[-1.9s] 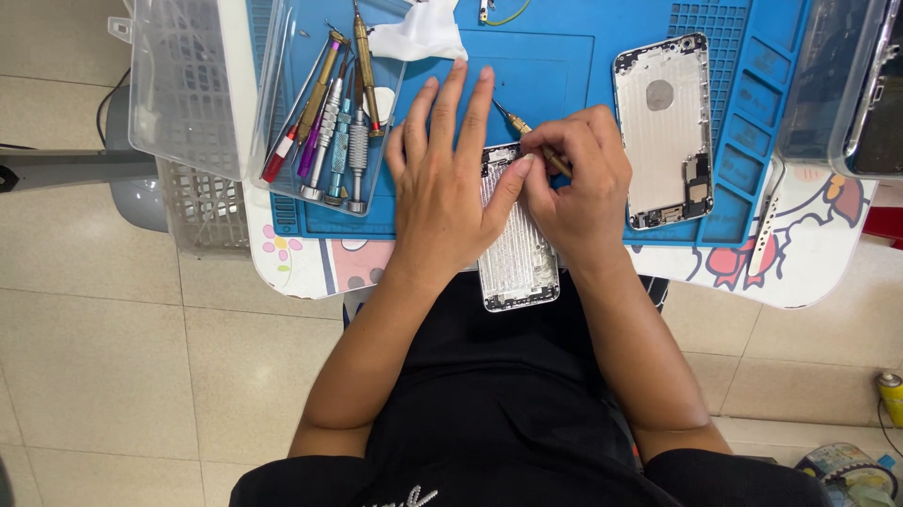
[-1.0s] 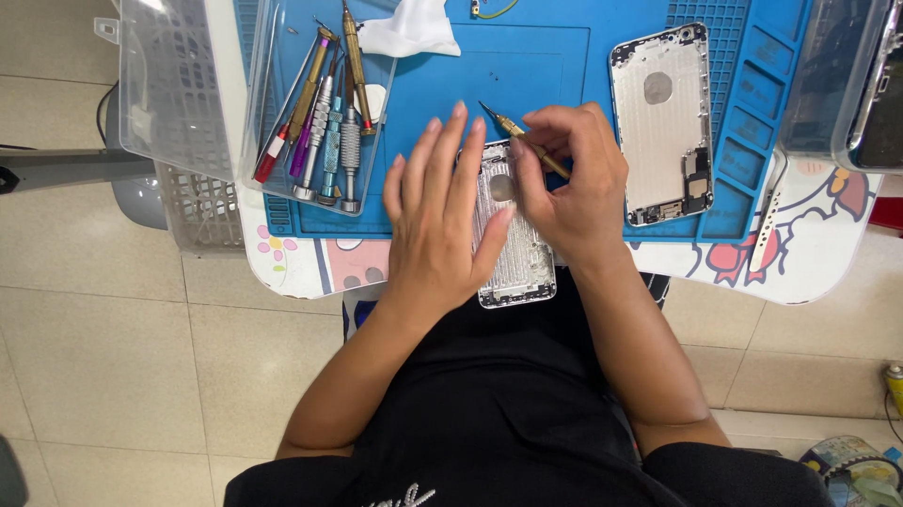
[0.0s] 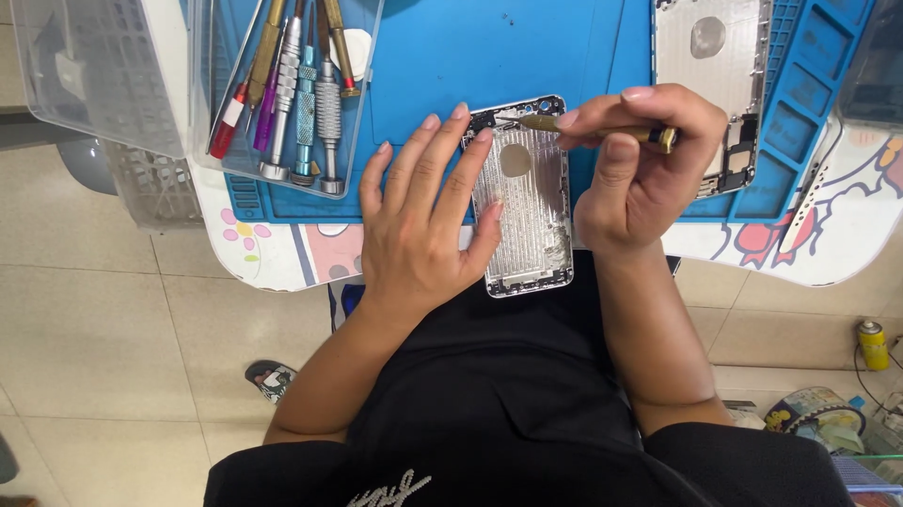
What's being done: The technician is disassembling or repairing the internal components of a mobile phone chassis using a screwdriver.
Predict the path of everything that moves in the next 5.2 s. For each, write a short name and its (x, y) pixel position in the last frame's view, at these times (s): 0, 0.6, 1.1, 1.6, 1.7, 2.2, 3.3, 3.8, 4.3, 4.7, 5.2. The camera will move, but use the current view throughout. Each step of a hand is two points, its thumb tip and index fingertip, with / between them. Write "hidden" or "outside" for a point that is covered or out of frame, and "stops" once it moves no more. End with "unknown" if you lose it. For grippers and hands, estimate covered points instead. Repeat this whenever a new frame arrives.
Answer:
brass screwdriver: (587, 130) (590, 125) (596, 80) (590, 78) (589, 79) (586, 78) (605, 74) (607, 77) (599, 98) (609, 102) (611, 110)
small black bracket: (481, 121) (481, 121) (481, 121) (481, 121) (481, 121) (481, 121) hidden hidden (483, 126) (487, 125) (499, 129)
left hand: (495, 202)/(481, 135) (496, 203)/(472, 126) (486, 191)/(483, 122) (498, 197)/(485, 125) (499, 198)/(485, 125) (491, 194)/(481, 124) (526, 106)/(509, 18) (523, 108)/(495, 14) (479, 133)/(465, 106) (477, 118)/(459, 103) (482, 121)/(469, 106)
right hand: (621, 140)/(642, 95) (621, 132)/(641, 87) (616, 90)/(628, 77) (605, 90)/(609, 75) (602, 90)/(608, 74) (597, 91)/(602, 76) (615, 88)/(621, 77) (621, 89)/(627, 77) (626, 113)/(640, 106) (626, 115)/(639, 108) (625, 121)/(636, 119)

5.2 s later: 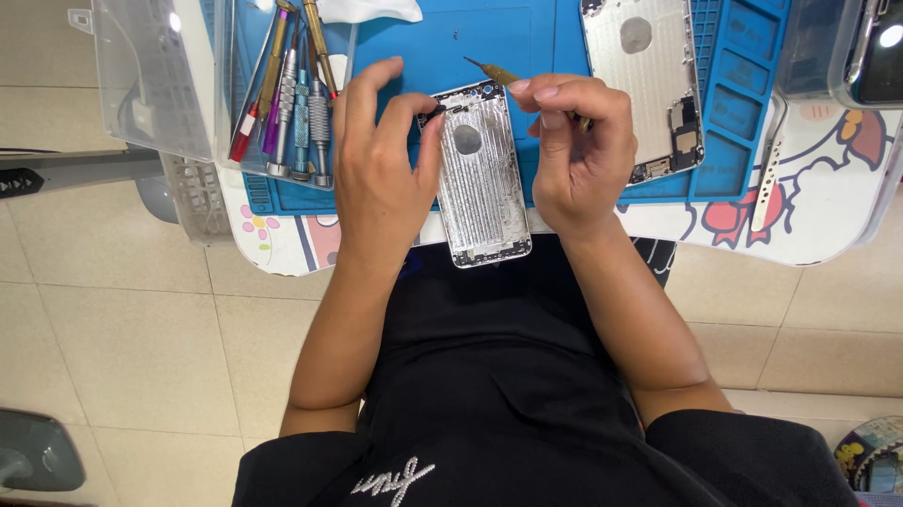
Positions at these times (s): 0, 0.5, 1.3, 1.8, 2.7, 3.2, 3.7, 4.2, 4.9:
brass screwdriver: (531, 92) (532, 97) (503, 130) (499, 122) (493, 119) (495, 118) (495, 119) (494, 118) (525, 138)
small black bracket: (430, 111) (429, 101) (445, 37) (445, 32) (448, 19) (439, 22) (441, 32) (446, 32) (450, 26)
left hand: (439, 119)/(425, 107) (429, 102)/(418, 100) (439, 42)/(427, 28) (438, 33)/(439, 1) (438, 22)/(428, 20) (438, 32)/(426, 20) (428, 47)/(423, 29) (440, 44)/(428, 45) (386, 143)/(388, 127)
right hand: (547, 101)/(551, 96) (548, 106)/(554, 100) (519, 125)/(521, 124) (511, 125)/(512, 123) (508, 122)/(508, 125) (506, 124)/(509, 123) (507, 123)/(511, 122) (505, 124)/(510, 123) (538, 133)/(552, 105)

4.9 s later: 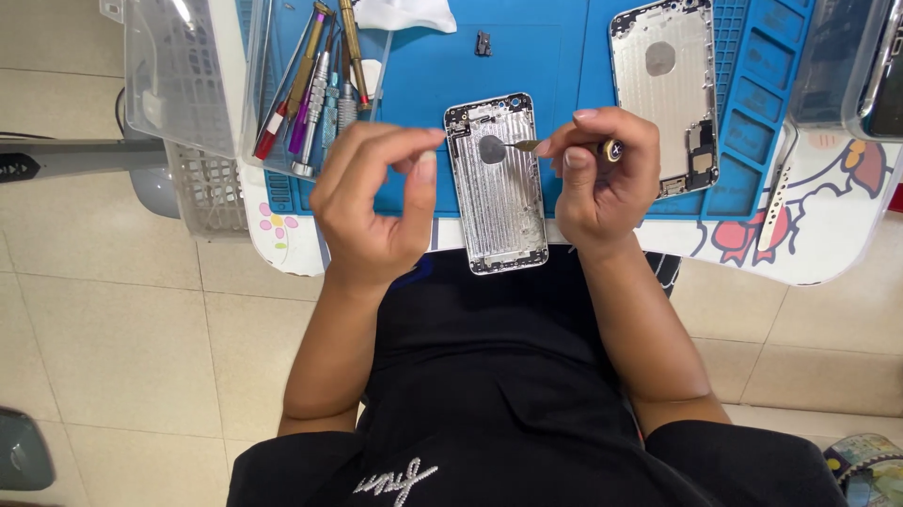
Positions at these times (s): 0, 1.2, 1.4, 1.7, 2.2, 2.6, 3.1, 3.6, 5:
brass screwdriver: (562, 148) (572, 141) (551, 132) (594, 156) (588, 128) (586, 137) (586, 137) (586, 137) hidden
brass screwdriver with blue band: hidden hidden hidden hidden hidden hidden hidden outside (549, 67)
left hand: (427, 146)/(432, 131) (464, 184)/(464, 158) (465, 181)/(466, 155) (469, 181)/(471, 158) (475, 177)/(475, 161) (480, 175)/(475, 156) (481, 175)/(476, 149) (476, 176)/(470, 145) (479, 171)/(472, 135)
right hand: (573, 144)/(588, 117) (577, 171)/(566, 137) (566, 144)/(570, 149) (612, 182)/(611, 194) (579, 197)/(572, 180) (585, 227)/(584, 225) (591, 215)/(589, 206) outside (548, 80)/(550, 35)

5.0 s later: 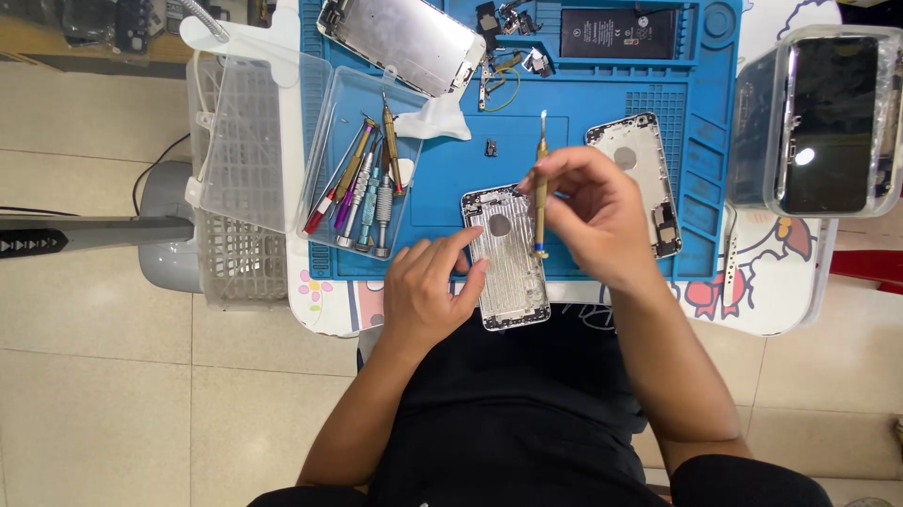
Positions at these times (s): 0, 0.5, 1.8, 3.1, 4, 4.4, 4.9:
brass screwdriver with blue band: (540, 190) (530, 199) (517, 211) (512, 209) (504, 200) stops
right hand: (539, 198)/(541, 169) (522, 190)/(513, 191) (515, 214)/(512, 204) (500, 217)/(506, 214) (488, 208)/(500, 201) (488, 213)/(495, 205) (477, 220)/(491, 202)

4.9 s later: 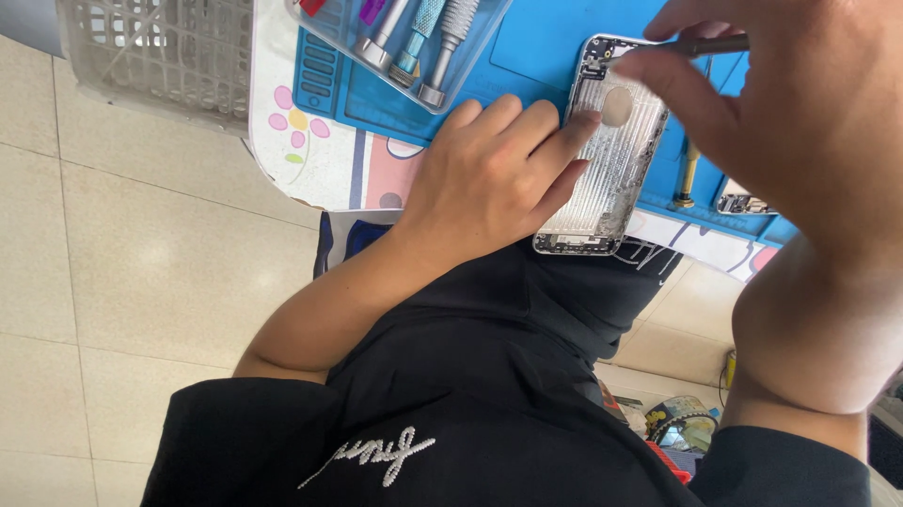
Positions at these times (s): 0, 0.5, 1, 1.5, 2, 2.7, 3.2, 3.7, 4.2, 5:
brass screwdriver with blue band: (703, 46) (705, 50) (705, 71) (690, 63) (690, 119) (689, 173) (700, 185) (728, 184) stops
left hand: (579, 162)/(593, 113) (581, 161)/(594, 113) (583, 158)/(595, 111) (583, 159)/(592, 111) (580, 160)/(593, 115) (597, 160)/(598, 141) (593, 164)/(597, 162) (594, 149)/(590, 152) (768, 25)/(787, 17) outside
right hand: (622, 73)/(669, 46) (664, 70)/(674, 56) (651, 81)/(645, 78) (653, 66)/(641, 51) unknown

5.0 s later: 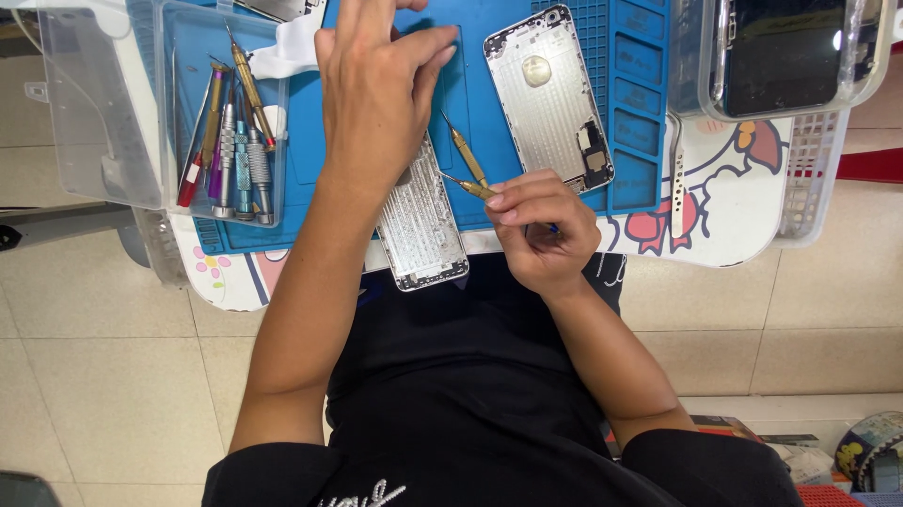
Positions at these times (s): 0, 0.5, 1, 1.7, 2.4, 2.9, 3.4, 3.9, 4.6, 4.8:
brass screwdriver: (467, 156) (467, 156) (467, 156) (467, 156) (467, 156) (467, 156) (470, 171) (500, 210) (477, 194) (463, 195)
brass screwdriver with blue band: (501, 201) (485, 211) (458, 256) (651, 128) (635, 141) stops
silver phone chassis: (415, 208) (415, 208) (415, 208) (415, 208) (415, 208) (415, 208) (415, 208) (411, 205) (396, 197) (399, 196)
left hand: (445, 56)/(450, 34) (404, 210)/(400, 179) (408, 252)/(405, 235) (401, 246)/(392, 228) (392, 235)/(386, 220) (397, 236)/(395, 223) (400, 241)/(395, 225) (390, 231)/(385, 215) (393, 238)/(356, 188) (394, 240)/(358, 191)
right hand: (487, 207)/(507, 215) (481, 216)/(500, 220) (457, 261)/(470, 238) (657, 168)/(649, 143) (609, 171)/(621, 148) (475, 190)/(490, 181) (477, 189)/(498, 194) (491, 219)/(490, 228) (471, 207)/(447, 182) (461, 207)/(442, 194)

